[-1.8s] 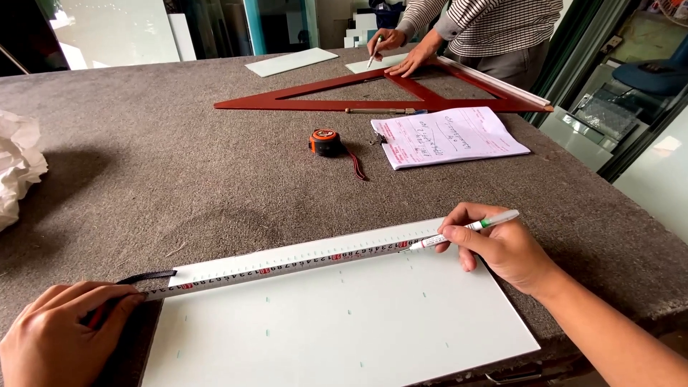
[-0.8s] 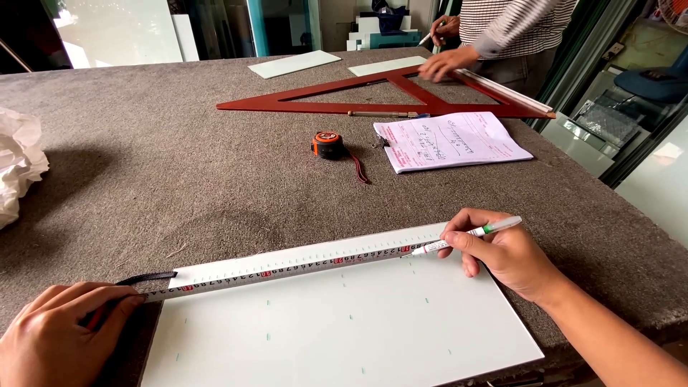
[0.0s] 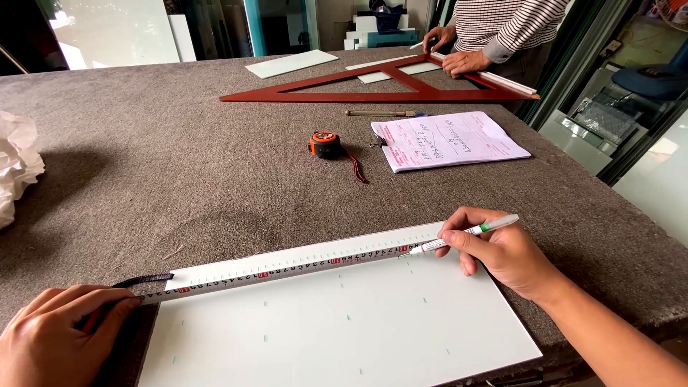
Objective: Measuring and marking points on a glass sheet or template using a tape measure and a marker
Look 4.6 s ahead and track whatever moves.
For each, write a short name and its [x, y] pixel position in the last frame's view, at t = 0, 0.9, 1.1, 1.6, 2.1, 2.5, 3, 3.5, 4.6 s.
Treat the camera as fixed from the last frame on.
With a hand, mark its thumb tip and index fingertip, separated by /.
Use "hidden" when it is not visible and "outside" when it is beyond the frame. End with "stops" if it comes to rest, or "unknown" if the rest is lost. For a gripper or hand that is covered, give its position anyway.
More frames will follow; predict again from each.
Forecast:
white marker pen with green band: [464, 234] [459, 237] [458, 237] [458, 237] [459, 234] [454, 240] [453, 240] [455, 237] [447, 243]
right hand: [444, 235]/[449, 247] [441, 242]/[438, 245] [441, 241]/[440, 245] [439, 241]/[438, 246] [441, 240]/[438, 240] [435, 244]/[432, 246] [435, 245]/[432, 248] [439, 242]/[434, 243] [430, 251]/[425, 249]

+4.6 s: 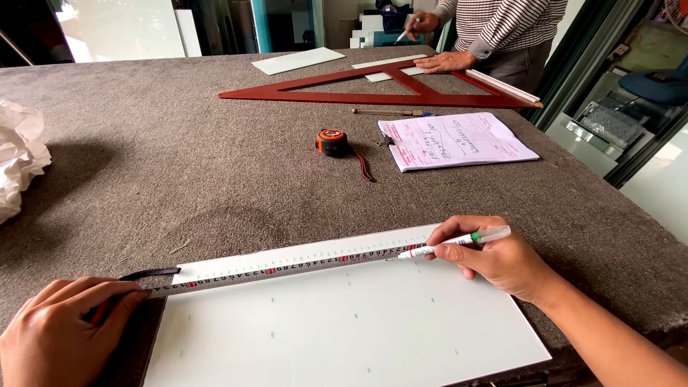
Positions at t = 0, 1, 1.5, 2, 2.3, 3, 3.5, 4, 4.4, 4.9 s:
right hand: [437, 251]/[431, 249] [443, 248]/[434, 252] [442, 249]/[433, 252] [443, 247]/[433, 251] [444, 247]/[439, 249] [441, 249]/[451, 251] [440, 248]/[449, 250] [439, 247]/[448, 251] [439, 248]/[449, 251] [445, 243]/[453, 247]

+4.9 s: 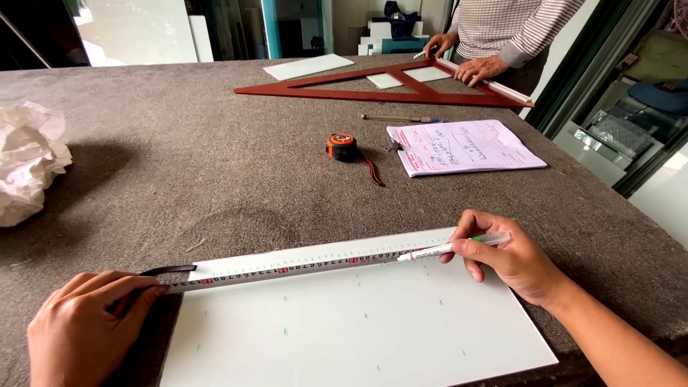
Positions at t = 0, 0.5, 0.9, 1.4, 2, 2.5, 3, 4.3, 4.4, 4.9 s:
white marker pen with green band: [454, 247] [446, 242] [441, 247] [443, 247] [442, 247] [440, 247] [437, 249] [436, 247] stops
right hand: [453, 246]/[460, 251] [446, 237]/[447, 243] [440, 244]/[442, 251] [441, 244]/[445, 250] [441, 245]/[446, 252] [440, 248]/[443, 249] [436, 249]/[439, 252] [436, 246]/[436, 248] [434, 249]/[434, 249] [430, 249]/[432, 250]

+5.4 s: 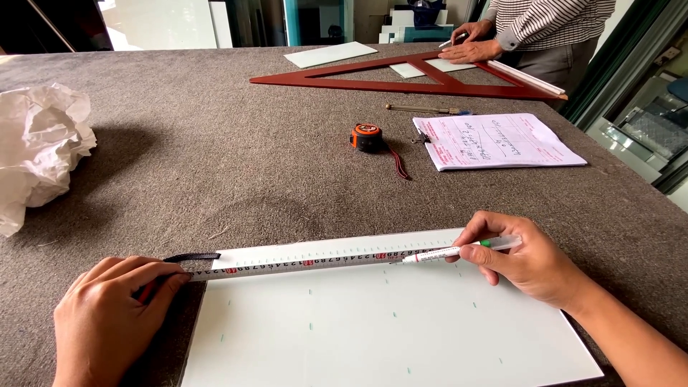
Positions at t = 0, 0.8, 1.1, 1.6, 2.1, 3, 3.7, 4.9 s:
right hand: [459, 251]/[461, 252] [458, 253]/[455, 254] [456, 256]/[455, 254] [455, 255]/[453, 254] [454, 255]/[452, 255] [458, 237]/[453, 241] [453, 243]/[449, 247] [448, 246]/[446, 249]

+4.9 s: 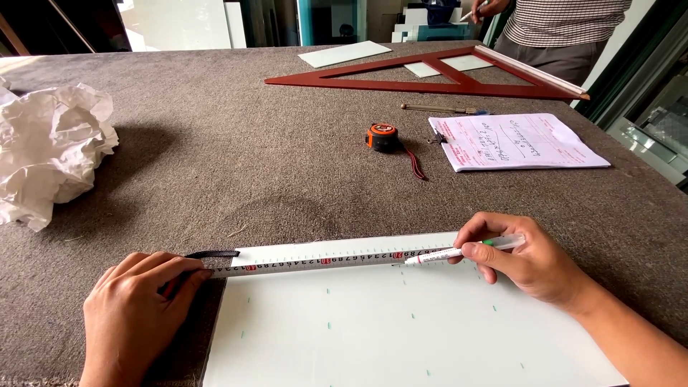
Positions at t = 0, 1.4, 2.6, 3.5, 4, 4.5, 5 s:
white marker pen with green band: [464, 250] [457, 252] [453, 250] [451, 252] [455, 240] [445, 246] [444, 248]
right hand: [462, 250]/[460, 253] [455, 253]/[452, 254] [451, 254]/[447, 254] [450, 255]/[446, 253] [455, 239]/[450, 241] [446, 245]/[442, 250] [444, 248]/[439, 249]

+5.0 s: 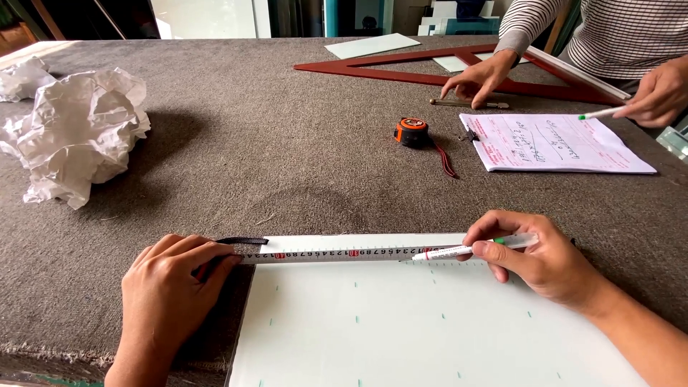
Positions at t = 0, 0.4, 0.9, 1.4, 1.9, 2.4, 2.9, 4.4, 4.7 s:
white marker pen with green band: [474, 248] [474, 250] [476, 246] [483, 245] [653, 125] [659, 177] [658, 179] [669, 178] [667, 181]
right hand: [474, 249]/[469, 250] [473, 251]/[469, 252] [474, 244]/[471, 249] [489, 237]/[481, 242] [686, 116]/[674, 126] [676, 155]/[675, 177] [679, 157]/[676, 178] outside/[683, 177] outside/[683, 180]

